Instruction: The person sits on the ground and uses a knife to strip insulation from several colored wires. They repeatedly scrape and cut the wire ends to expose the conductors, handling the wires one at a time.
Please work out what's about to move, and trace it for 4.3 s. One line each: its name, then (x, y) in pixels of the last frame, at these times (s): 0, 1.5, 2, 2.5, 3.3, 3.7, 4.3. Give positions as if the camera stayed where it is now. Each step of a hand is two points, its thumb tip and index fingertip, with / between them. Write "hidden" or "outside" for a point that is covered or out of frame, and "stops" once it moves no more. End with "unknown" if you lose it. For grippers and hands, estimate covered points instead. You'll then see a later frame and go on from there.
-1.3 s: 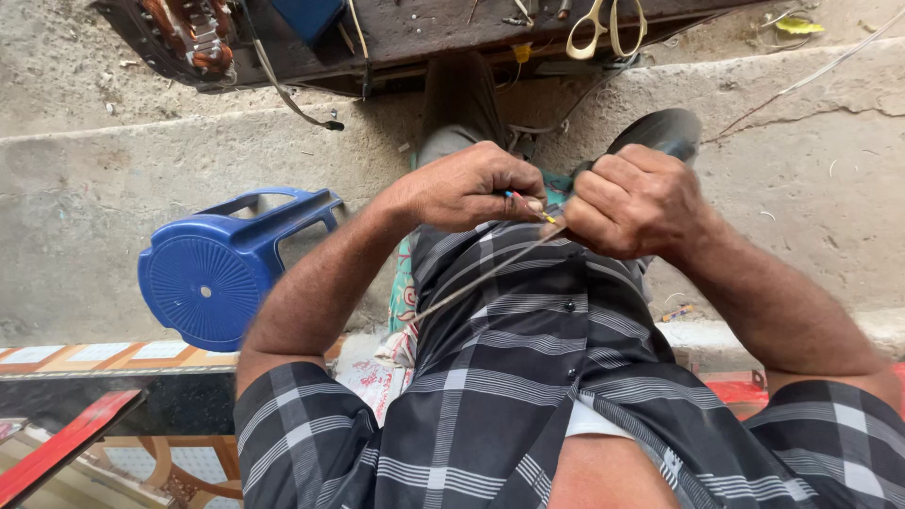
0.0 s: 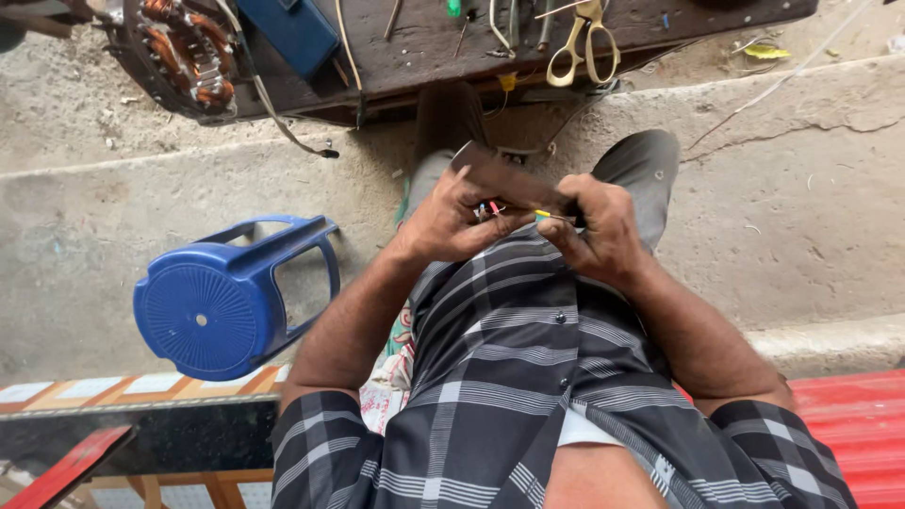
long flat knife with dark handle: (526, 187) (576, 156) (575, 133) (467, 140) (523, 100) (521, 104) (529, 95)
cable with red, yellow and blue wires: (512, 212) (481, 214) (496, 196) (486, 203) (496, 203) stops
left hand: (524, 220)/(532, 203) (493, 216)/(495, 208) (497, 194)/(510, 180) (500, 187)/(521, 153) (514, 191)/(534, 158) (516, 190)/(533, 156) (518, 193)/(535, 164)
right hand: (536, 228)/(557, 210) (576, 245)/(603, 237) (615, 197)/(624, 198) (548, 159)/(556, 163) (565, 140)/(592, 156) (561, 144)/(590, 162) (577, 141)/(600, 152)

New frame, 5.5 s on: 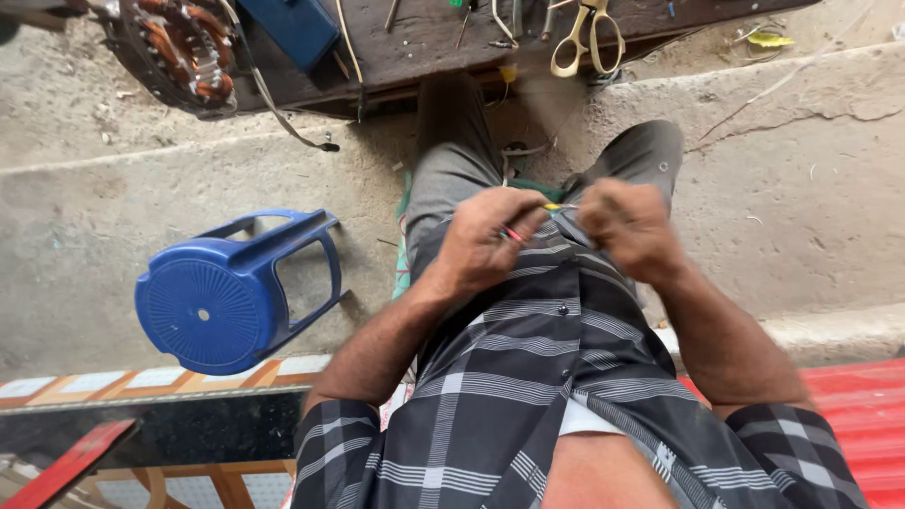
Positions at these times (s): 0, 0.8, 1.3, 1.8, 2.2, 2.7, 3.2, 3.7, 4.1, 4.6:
long flat knife with dark handle: (566, 148) (586, 179) (608, 119) (620, 122) (623, 120) (605, 119) (596, 136) (564, 165) (533, 242) (560, 275)
cable with red, yellow and blue wires: (526, 222) (518, 201) (531, 174) (539, 175) (523, 167) (519, 172) (541, 186) (534, 205) (536, 214) (529, 210)
left hand: (535, 211)/(536, 198) (527, 215)/(536, 204) (507, 172)/(512, 143) (524, 171)/(529, 159) (521, 169)/(515, 156) (524, 175)/(526, 159) (543, 186)/(559, 189) (554, 216)/(559, 211) (561, 225)/(557, 228) (542, 222)/(537, 230)
right hand: (597, 217)/(603, 222) (589, 236)/(628, 205) (555, 215)/(582, 208) (562, 211)/(592, 201) (551, 206)/(587, 201) (541, 208)/(581, 206) (541, 218)/(581, 214) (559, 239)/(566, 198) (555, 241)/(584, 228) (578, 258)/(632, 233)

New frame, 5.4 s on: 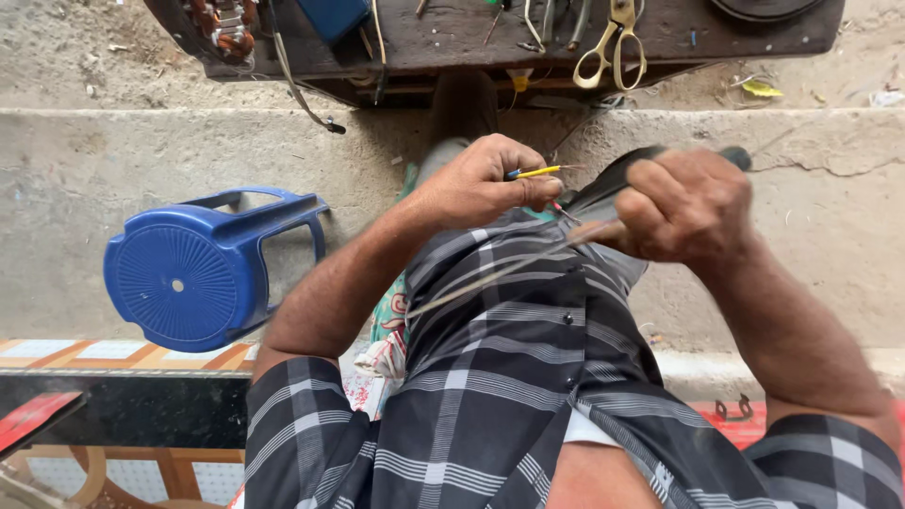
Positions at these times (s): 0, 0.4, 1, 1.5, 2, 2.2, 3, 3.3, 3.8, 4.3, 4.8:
long flat knife with dark handle: (566, 245) (579, 254) (555, 130) (579, 124) (590, 118) (685, 134) (552, 134) (576, 111) (568, 69) (506, 126) (553, 93)
cable with red, yellow and blue wires: (534, 184) (538, 180) (523, 185) (528, 203) (532, 195) (508, 166) (496, 165) (502, 169) stops
left hand: (555, 190)/(548, 202) (548, 176)/(547, 187) (557, 193)/(552, 185) (551, 205)/(551, 188) (549, 186)/(551, 172) (539, 166)/(535, 156) (512, 151)/(539, 143) (524, 159)/(544, 141) (521, 161)/(544, 145) stops
right hand: (575, 228)/(648, 206) (589, 243)/(644, 231) (562, 202)/(556, 206) (572, 228)/(577, 219) (600, 197)/(579, 219) (652, 185)/(629, 206) (603, 171)/(607, 173) (587, 120)/(590, 122) (592, 120)/(603, 146) (572, 149)/(589, 164) (583, 140)/(595, 158)

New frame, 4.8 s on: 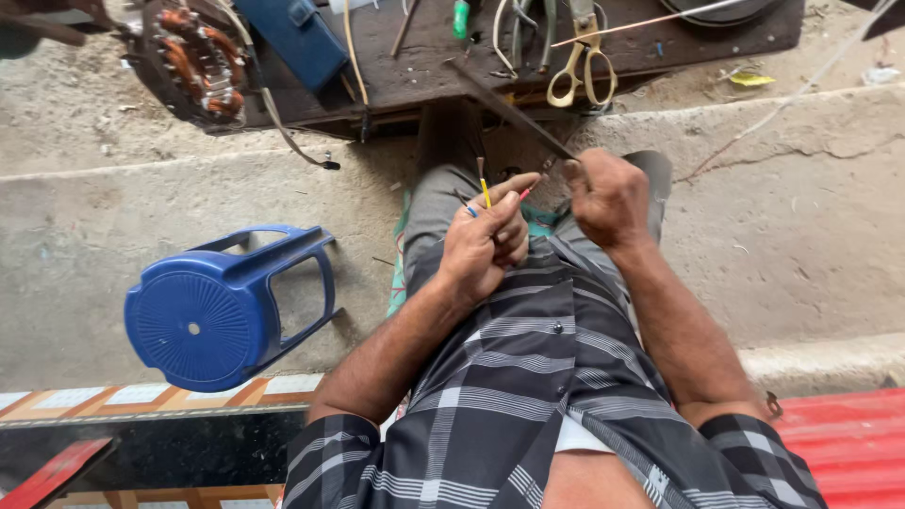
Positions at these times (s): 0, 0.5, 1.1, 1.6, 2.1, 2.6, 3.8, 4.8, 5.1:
long flat knife with dark handle: (530, 127) (555, 118) (684, 173) (542, 295) (527, 255) (547, 274) (692, 129) (452, 151) (472, 128)
cable with red, yellow and blue wires: (489, 202) (499, 212) (503, 230) (506, 203) (522, 212) (512, 206) (456, 170) (453, 181) (455, 172)
left hand: (512, 195)/(534, 178) (526, 208)/(531, 186) (528, 229)/(529, 219) (512, 207)/(516, 207) (535, 232)/(537, 225) (520, 217)/(516, 211) (492, 172)/(492, 165) (467, 164)/(489, 144) (470, 158)/(488, 142)
right hand: (563, 168)/(578, 183) (576, 181)/(574, 191) (655, 187)/(650, 215) (542, 266)/(593, 251) (546, 211)/(585, 226) (559, 251)/(615, 230) (642, 195)/(628, 223) (516, 155)/(528, 154) (533, 139)/(545, 145)

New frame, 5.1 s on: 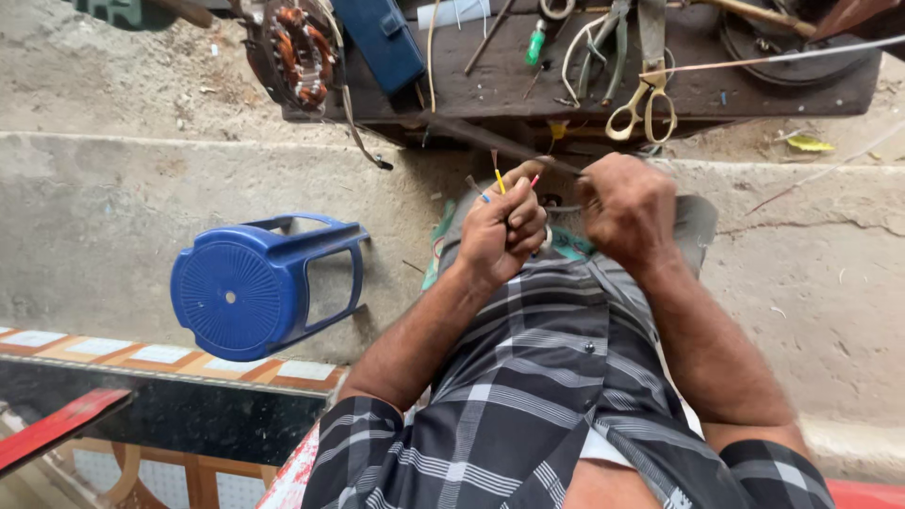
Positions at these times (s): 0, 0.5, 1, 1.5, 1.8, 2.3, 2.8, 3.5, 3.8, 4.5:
long flat knife with dark handle: (526, 153) (540, 127) (627, 139) (614, 162) (615, 162) (628, 158) (591, 198) (557, 261) (614, 329) (634, 312)
cable with red, yellow and blue wires: (503, 191) (506, 192) (523, 190) (559, 182) (553, 189) (564, 204) (571, 216) (562, 205) (522, 176) (540, 186)
left hand: (520, 180)/(539, 167) (526, 181)/(548, 167) (539, 190)/(549, 158) (538, 183)/(540, 160) (526, 179)/(549, 168) (589, 232)/(601, 220) (593, 247)/(602, 229) (575, 239)/(579, 231) (549, 207)/(544, 205) (552, 218)/(545, 215)
right hand: (582, 170)/(592, 177) (582, 167)/(590, 181) (591, 194)/(599, 194) (573, 232)/(593, 230) (578, 236)/(598, 233) (594, 231)/(610, 222) (599, 246)/(597, 237) (569, 251)/(611, 241) (610, 289)/(668, 278) (632, 288)/(715, 276)

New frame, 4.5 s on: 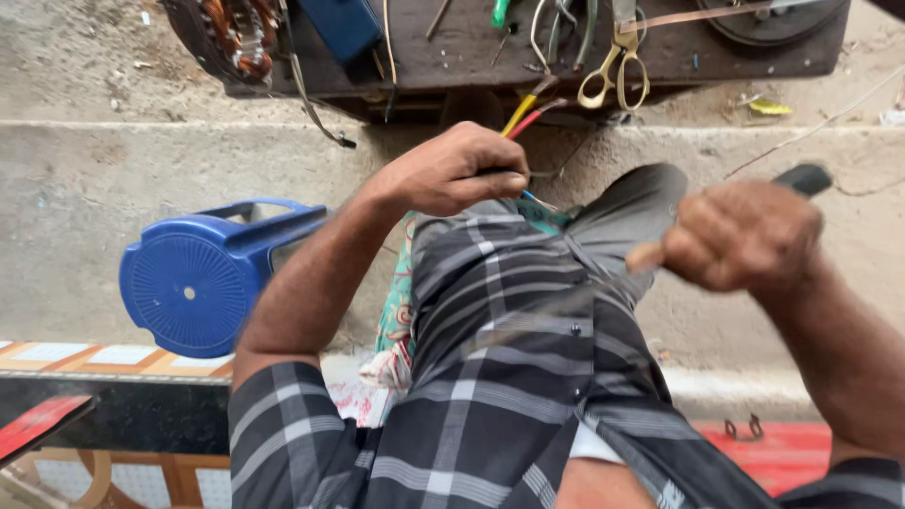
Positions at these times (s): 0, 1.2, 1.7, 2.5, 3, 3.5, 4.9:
long flat knife with dark handle: (615, 279) (530, 129) (552, 82) (586, 99) (514, 138) (583, 131) (653, 238)
cable with red, yellow and blue wires: (509, 148) (478, 138) (497, 146) (505, 148) (506, 151) (514, 147) (478, 153)
left hand: (524, 183)/(517, 180) (516, 151)/(531, 123) (522, 153)/(542, 131) (526, 159)/(547, 140) (522, 160)/(541, 142) (561, 161)/(567, 137) (508, 159)/(525, 148)
right hand: (612, 253)/(697, 235) (556, 138)/(569, 154) (577, 108)/(600, 134) (598, 122)/(607, 147) (569, 161)/(578, 165) (572, 176)/(560, 171) (621, 226)/(638, 214)

